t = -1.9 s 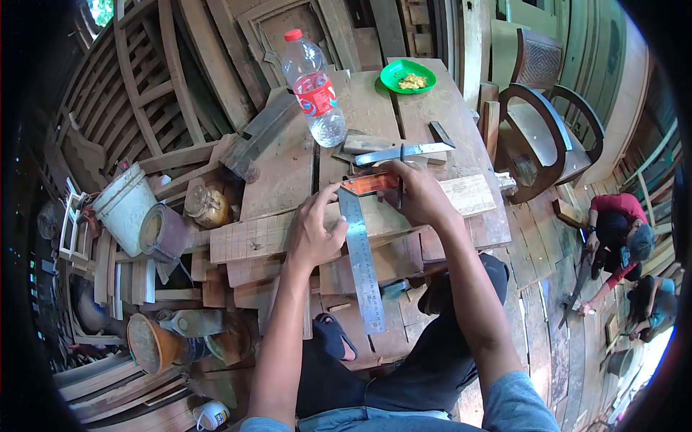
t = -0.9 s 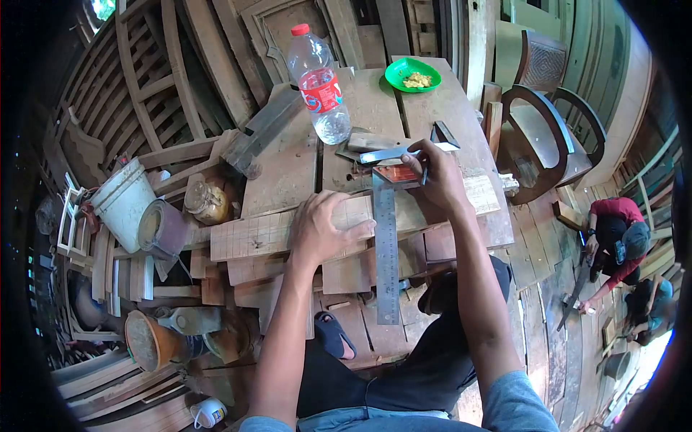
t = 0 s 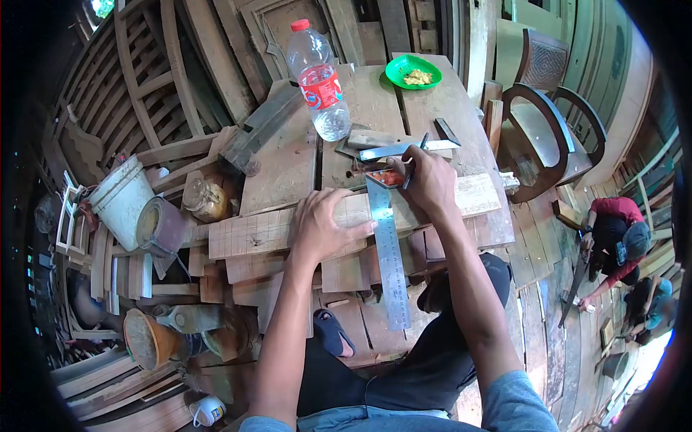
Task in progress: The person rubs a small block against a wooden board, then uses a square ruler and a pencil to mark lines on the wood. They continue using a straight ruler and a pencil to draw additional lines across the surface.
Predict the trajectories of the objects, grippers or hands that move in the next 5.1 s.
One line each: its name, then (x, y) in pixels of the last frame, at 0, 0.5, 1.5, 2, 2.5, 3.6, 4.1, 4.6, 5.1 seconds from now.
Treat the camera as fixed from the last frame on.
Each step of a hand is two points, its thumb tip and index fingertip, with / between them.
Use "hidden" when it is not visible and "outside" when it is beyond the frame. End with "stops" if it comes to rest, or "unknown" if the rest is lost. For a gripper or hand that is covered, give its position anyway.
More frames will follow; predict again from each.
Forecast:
black pencil: (414, 162) (412, 162) (411, 163) (436, 156) (409, 175) (400, 177) stops
left hand: (371, 226)/(348, 195) (373, 227)/(349, 196) (370, 228)/(364, 193) stops
right hand: (390, 162)/(409, 161) (400, 164)/(405, 158) (387, 164)/(405, 160) (418, 153)/(409, 166) (389, 174)/(403, 189) (388, 181)/(395, 185) (387, 183)/(394, 185) (385, 193)/(397, 187) (387, 182)/(395, 185)

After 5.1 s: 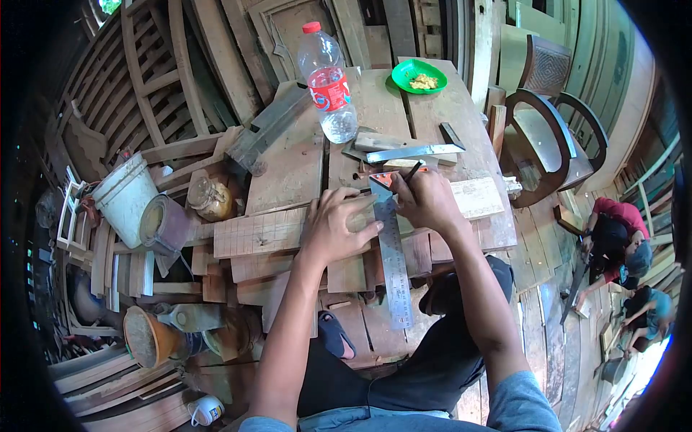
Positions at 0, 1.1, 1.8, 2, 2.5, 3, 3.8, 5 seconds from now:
left hand: (377, 227)/(370, 198) (378, 228)/(372, 198) (378, 227)/(372, 198) (377, 227)/(371, 198) (385, 220)/(376, 201) (386, 218)/(382, 199) (395, 227)/(382, 198) (390, 223)/(383, 199)

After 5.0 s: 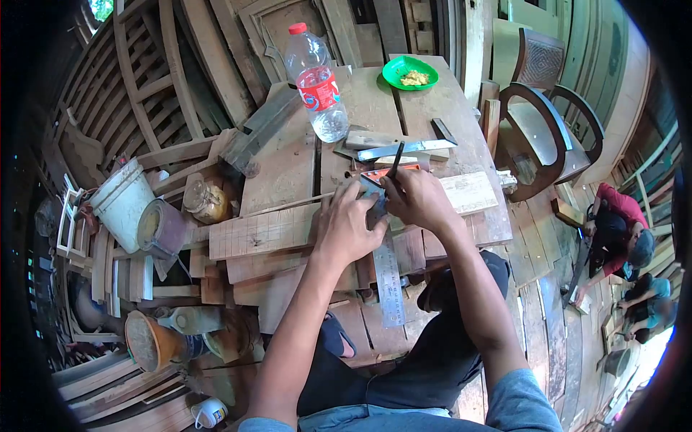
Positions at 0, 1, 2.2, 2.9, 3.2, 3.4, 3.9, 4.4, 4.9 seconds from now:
black pencil: (394, 170) (396, 167) (396, 172) (432, 207) (417, 184) (415, 186) (412, 188) stops
right hand: (387, 194)/(396, 186) (385, 190)/(396, 186) (386, 190)/(396, 197) (394, 199)/(404, 199) (397, 196)/(399, 199) (396, 198)/(399, 202) (393, 201)/(400, 205) stops

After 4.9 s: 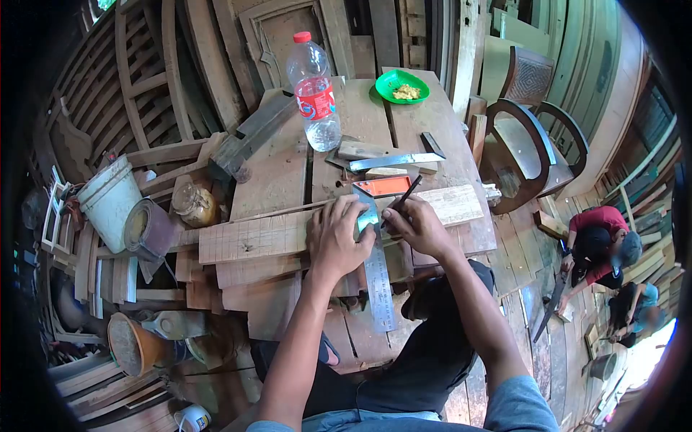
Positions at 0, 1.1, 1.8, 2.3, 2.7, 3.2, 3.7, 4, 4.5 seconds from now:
steel try square with orange handle: (375, 248) (375, 250) (376, 250) (376, 249) (373, 244) (369, 225) (317, 170) (277, 224) (283, 264)
black pencil: (401, 201) (401, 201) (401, 202) (409, 195) (435, 191) (427, 188) (434, 188) (431, 191) (425, 192)
left hand: (367, 227)/(364, 208) (367, 229)/(364, 207) (367, 229)/(364, 207) (368, 229)/(365, 207) (370, 221)/(362, 187) (382, 182)/(370, 171) (235, 149)/(244, 147) (216, 269)/(222, 261) (245, 312)/(248, 302)
right hand: (383, 213)/(390, 217) (384, 216)/(392, 223) (382, 215)/(391, 222) (393, 202)/(392, 212) (420, 173)/(423, 170) (412, 178)/(417, 173) (417, 178)/(423, 174) (415, 180)/(419, 176) (407, 185)/(413, 182)

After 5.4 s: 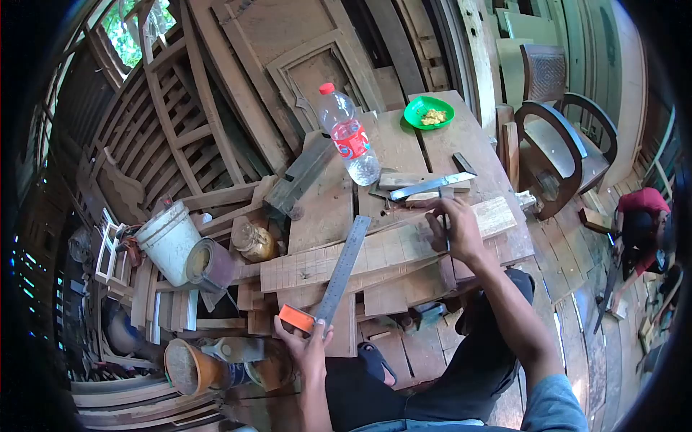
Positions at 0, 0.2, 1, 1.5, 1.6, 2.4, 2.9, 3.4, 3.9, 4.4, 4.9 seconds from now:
steel try square with orange handle: (338, 281) (340, 279) (338, 284) (339, 274) (327, 271) (340, 276) stops
black pencil: (444, 220) (401, 230) (381, 233) (382, 229) (383, 225) (390, 204) (387, 207) (379, 215) (358, 244) stops
left hand: (319, 321)/(278, 315) (321, 323)/(281, 319) (321, 328)/(270, 311) (336, 301)/(325, 283) (328, 295)/(318, 277) (342, 300)/(330, 275) (343, 300)/(342, 274) (343, 296)/(342, 273) (342, 302)/(340, 276) (343, 300)/(341, 275) (344, 295)/(342, 274)
right hand: (431, 220)/(430, 206) (393, 235)/(385, 216) (364, 230)/(368, 222) (369, 224)/(370, 213) (369, 219)/(369, 208) (374, 200)/(371, 201) (370, 203)/(372, 214) (358, 221)/(369, 230) (342, 256)/(360, 255) stops

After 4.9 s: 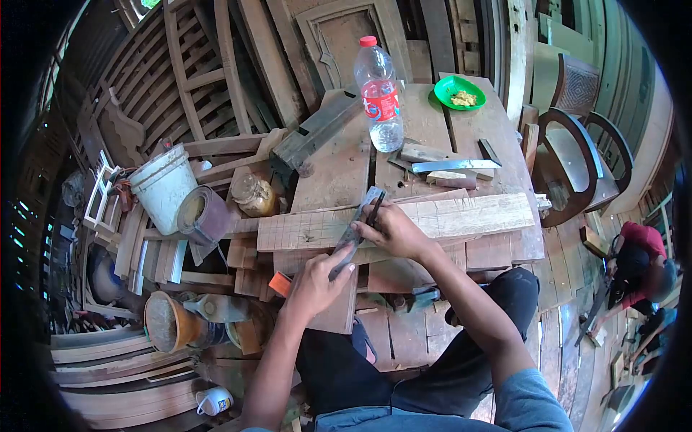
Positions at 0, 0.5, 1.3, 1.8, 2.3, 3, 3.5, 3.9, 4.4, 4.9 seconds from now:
steel try square with orange handle: (347, 243) (349, 242) (349, 241) (348, 241) (347, 241) (339, 236) (320, 233) (360, 243) (368, 244) (369, 243)
black pencil: (372, 215) (377, 205) (393, 184) (398, 183) (396, 184) (483, 149) (522, 138) (500, 132) (445, 168) (411, 194)
left hand: (350, 266)/(351, 243) (350, 267)/(350, 243) (349, 267)/(350, 242) (348, 267)/(349, 243) (348, 267)/(348, 244) (338, 261)/(335, 235) (324, 259)/(308, 234) (365, 266)/(349, 242) (369, 269)/(364, 241) (370, 265)/(365, 240)
right hand: (355, 229)/(370, 228) (363, 215)/(373, 217) (376, 193)/(386, 196) (380, 188)/(391, 193) (378, 187)/(389, 194) (466, 128)/(451, 129) (503, 119)/(502, 105) (480, 123)/(470, 114) (417, 171)/(417, 181) (389, 208)/(394, 213)

